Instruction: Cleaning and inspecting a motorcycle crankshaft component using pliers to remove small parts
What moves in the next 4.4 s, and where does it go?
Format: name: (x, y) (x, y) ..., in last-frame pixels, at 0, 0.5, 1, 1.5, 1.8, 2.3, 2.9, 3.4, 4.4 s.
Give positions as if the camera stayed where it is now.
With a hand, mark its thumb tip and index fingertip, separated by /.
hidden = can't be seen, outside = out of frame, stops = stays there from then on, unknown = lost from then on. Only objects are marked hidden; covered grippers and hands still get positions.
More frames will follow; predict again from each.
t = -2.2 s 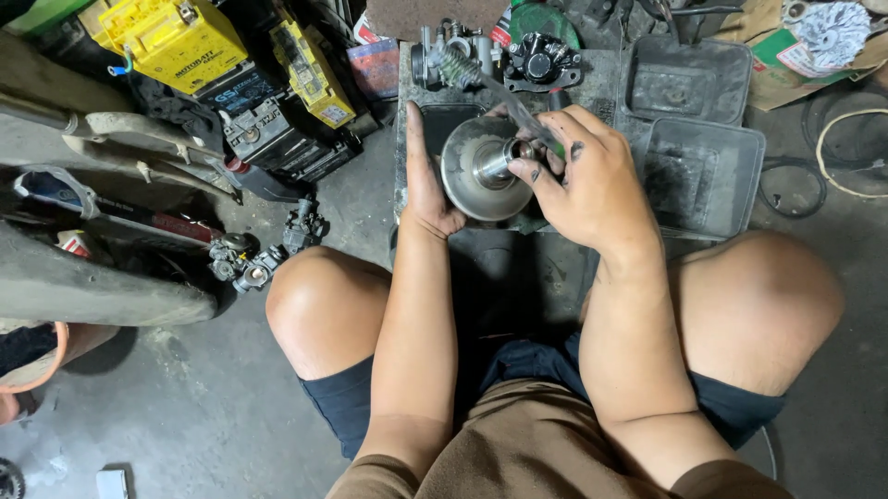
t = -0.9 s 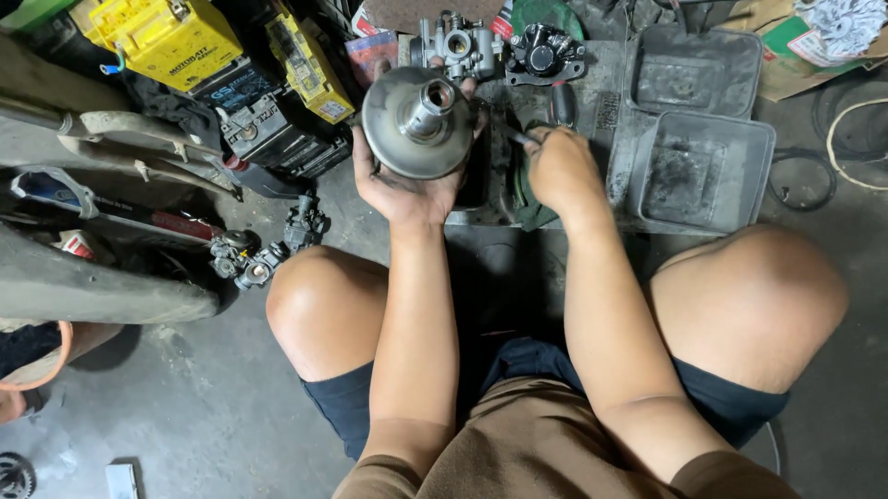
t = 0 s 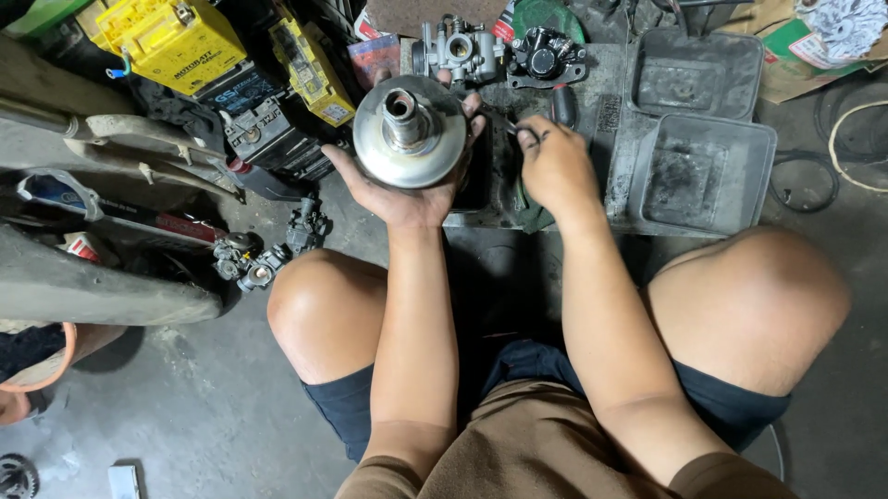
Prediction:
round metal pulley disc with hollow shaft: (409, 130) (415, 132) (438, 138) (457, 143) (456, 142) (449, 140) (441, 138) (443, 138) (417, 134)
wire brush with green handle: (513, 128) (491, 152) (523, 128) (520, 125) (535, 139) (539, 127) (510, 172) (519, 162) (519, 141)
left hand: (324, 145)/(392, 74) (336, 148)/(400, 83) (356, 133)/(431, 77) (372, 127)/(455, 85) (371, 128)/(456, 80) (367, 136)/(446, 78) (364, 141)/(440, 81) (369, 137)/(440, 81) (345, 144)/(407, 81)
right hand: (531, 137)/(521, 129) (529, 154)/(519, 154) (557, 142)/(551, 131) (554, 137)/(547, 129) (573, 152)/(562, 148) (577, 145)/(570, 138) (549, 179)/(540, 173) (556, 170)/(546, 167) (524, 167)/(521, 149)

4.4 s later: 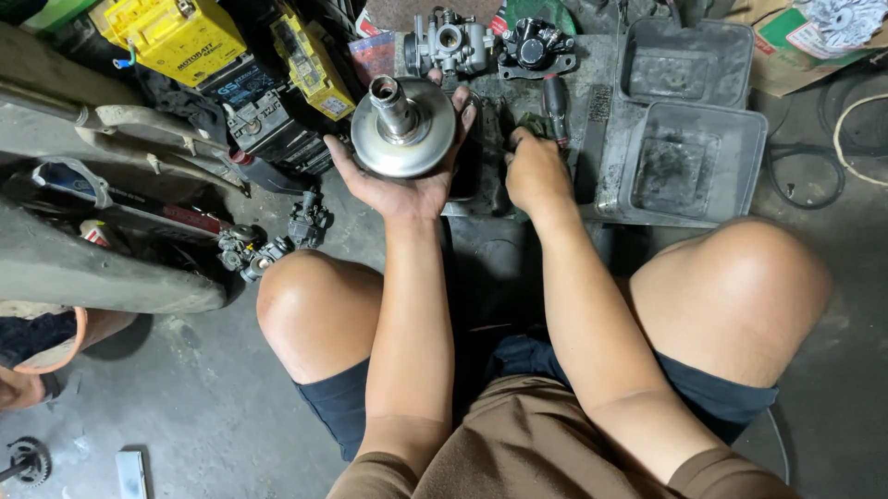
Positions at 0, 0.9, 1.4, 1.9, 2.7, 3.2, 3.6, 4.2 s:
round metal pulley disc with hollow shaft: (402, 126) (392, 129) (404, 126) (439, 130) (451, 131) (466, 143) (458, 140) (448, 134)
wire brush with green handle: (511, 133) (524, 121) (508, 134) (461, 147) (497, 102) (517, 110) stops
left hand: (331, 136)/(391, 73) (324, 147)/(376, 77) (333, 142)/(377, 86) (350, 129)/(402, 85) (378, 121)/(436, 75) (382, 114)/(479, 79) (367, 119)/(463, 84) (360, 123)/(449, 74)
right hand: (515, 160)/(513, 142) (566, 140)/(541, 120) (547, 146)/(535, 134) (489, 155)/(478, 148) (530, 124)/(536, 109) (548, 127)/(550, 114) (547, 115)/(542, 111) (554, 126)/(552, 116)

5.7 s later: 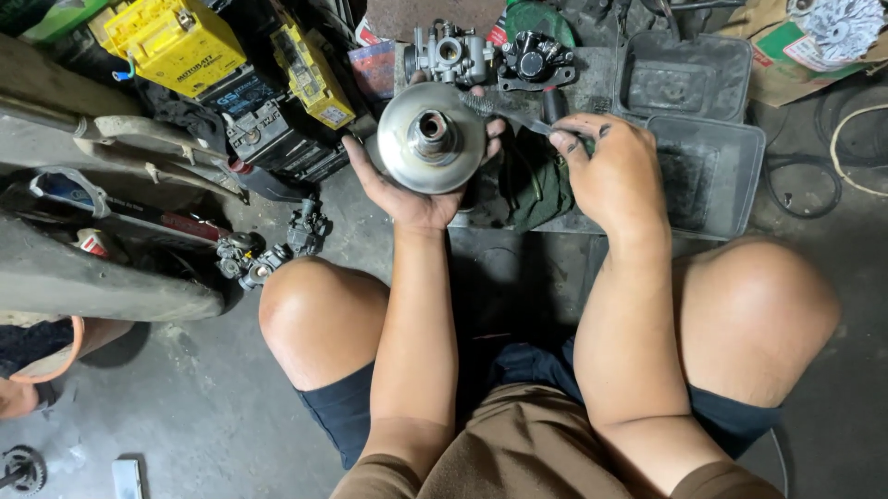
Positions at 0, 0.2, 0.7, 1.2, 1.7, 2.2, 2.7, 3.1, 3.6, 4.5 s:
round metal pulley disc with hollow shaft: (431, 137) (425, 137) (430, 140) (425, 138) (413, 139) (411, 135) (445, 141) (462, 150) (480, 165) (432, 140)
wire brush with green handle: (529, 123) (525, 139) (512, 132) (512, 137) (491, 166) (492, 164) (522, 119) (526, 125) (519, 153) (519, 147)
left hand: (349, 138)/(423, 74) (346, 139)/(415, 76) (351, 137)/(424, 77) (349, 139)/(415, 79) (343, 147)/(392, 87) (340, 148)/(397, 84) (366, 135)/(440, 81) (368, 138)/(444, 98) (390, 125)/(496, 104) (349, 132)/(428, 77)
right hand: (565, 145)/(562, 131) (560, 153)/(557, 143) (548, 151)/(543, 141) (548, 156)/(546, 145) (529, 175)/(522, 166) (534, 173)/(526, 165) (558, 142)/(557, 130) (547, 134)/(541, 131) (548, 154)/(541, 149) (537, 160)/(528, 139)

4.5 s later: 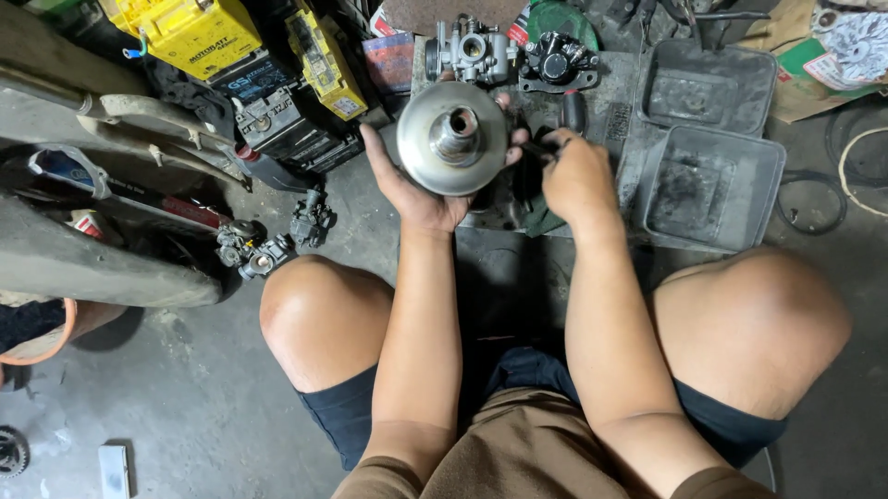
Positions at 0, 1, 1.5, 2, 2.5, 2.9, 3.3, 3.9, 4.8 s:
round metal pulley disc with hollow shaft: (452, 137) (414, 135) (438, 139) (447, 133) (444, 134) (449, 131) (447, 129) (446, 126) (431, 130)
wire brush with green handle: (537, 148) (531, 128) (502, 153) (494, 151) (510, 127) (523, 119) (531, 119) (534, 114) (527, 132)
left hand: (368, 126)/(452, 73) (343, 150)/(387, 96) (366, 134)/(416, 96) (380, 120)/(415, 95) (383, 119)/(409, 96) (403, 114)/(409, 89) (412, 117)/(401, 92) (458, 126)/(409, 85) (409, 125)/(384, 97)
right hand: (555, 163)/(546, 141) (557, 141)/(563, 146) (531, 155)/(531, 153) (523, 153)/(526, 153) (536, 134)/(542, 140) (547, 130)/(550, 137) (555, 134)/(555, 141) (561, 135)/(576, 135) (557, 148)/(561, 148)

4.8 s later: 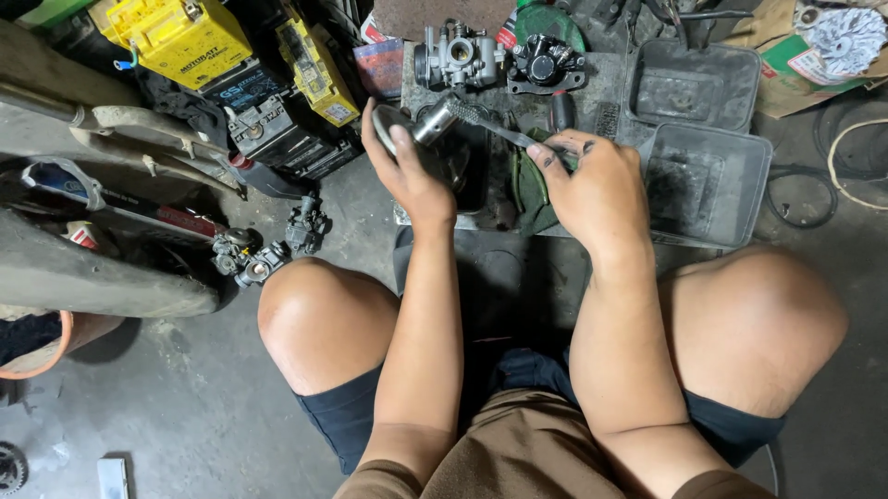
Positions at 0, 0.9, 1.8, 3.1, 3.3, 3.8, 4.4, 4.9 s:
round metal pulley disc with hollow shaft: (418, 136) (436, 138) (438, 138) (435, 139) (426, 137) (422, 133) (417, 132) (424, 137)
wire brush with green handle: (512, 136) (533, 124) (530, 117) (522, 122) (529, 122) (536, 129) (535, 137) (538, 138)
left hand: (395, 132)/(370, 103) (371, 116)/(424, 95) (367, 111)/(422, 89) (361, 111)/(419, 93) (355, 117)/(407, 101) (388, 123)/(392, 73) (401, 126)/(385, 68) (408, 124)/(398, 76)
right hand: (542, 150)/(547, 151) (564, 137)/(565, 126) (562, 124)/(551, 140) (554, 131)/(550, 141) (560, 129)/(557, 141) (569, 139)/(574, 128) (567, 139)/(568, 167) (565, 145)/(579, 140)

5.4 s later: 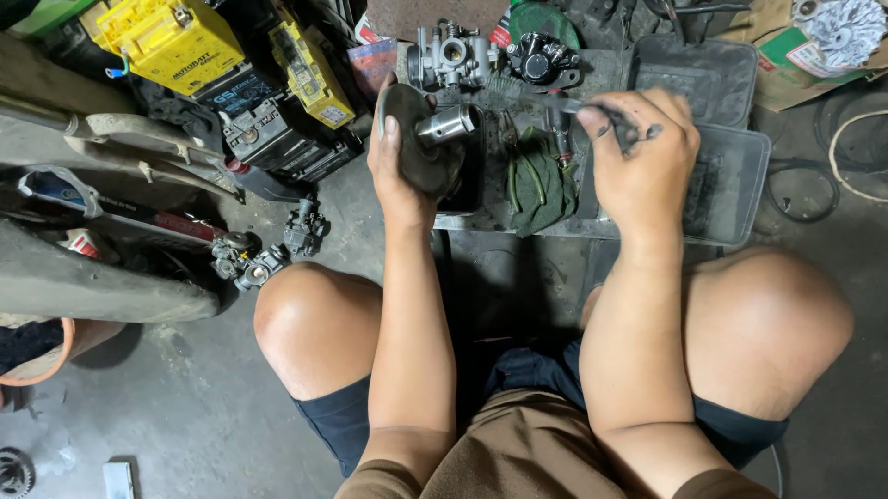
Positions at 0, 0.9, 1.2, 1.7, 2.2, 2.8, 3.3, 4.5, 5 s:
round metal pulley disc with hollow shaft: (422, 137) (417, 138) (417, 137) (416, 137) (419, 137) (425, 130) (464, 131) (512, 154) (443, 139)
wire brush with green handle: (558, 104) (509, 146) (520, 135) (508, 132) (505, 130) (518, 138) (552, 146) (575, 151) (577, 163)
left hand: (391, 125)/(394, 76) (355, 129)/(393, 78) (357, 127)/(394, 77) (367, 130)/(383, 85) (396, 136)/(375, 95) (431, 132)/(379, 93) (484, 141)/(423, 92) (543, 170)/(483, 100) (445, 143)/(393, 93)
right hand: (580, 114)/(588, 104) (540, 149)/(542, 136) (546, 142)/(553, 127) (533, 139)/(543, 128) (528, 146)/(537, 134) (547, 157)/(556, 156) (575, 172)/(579, 176) (594, 182)/(591, 183) (612, 191)/(607, 196)

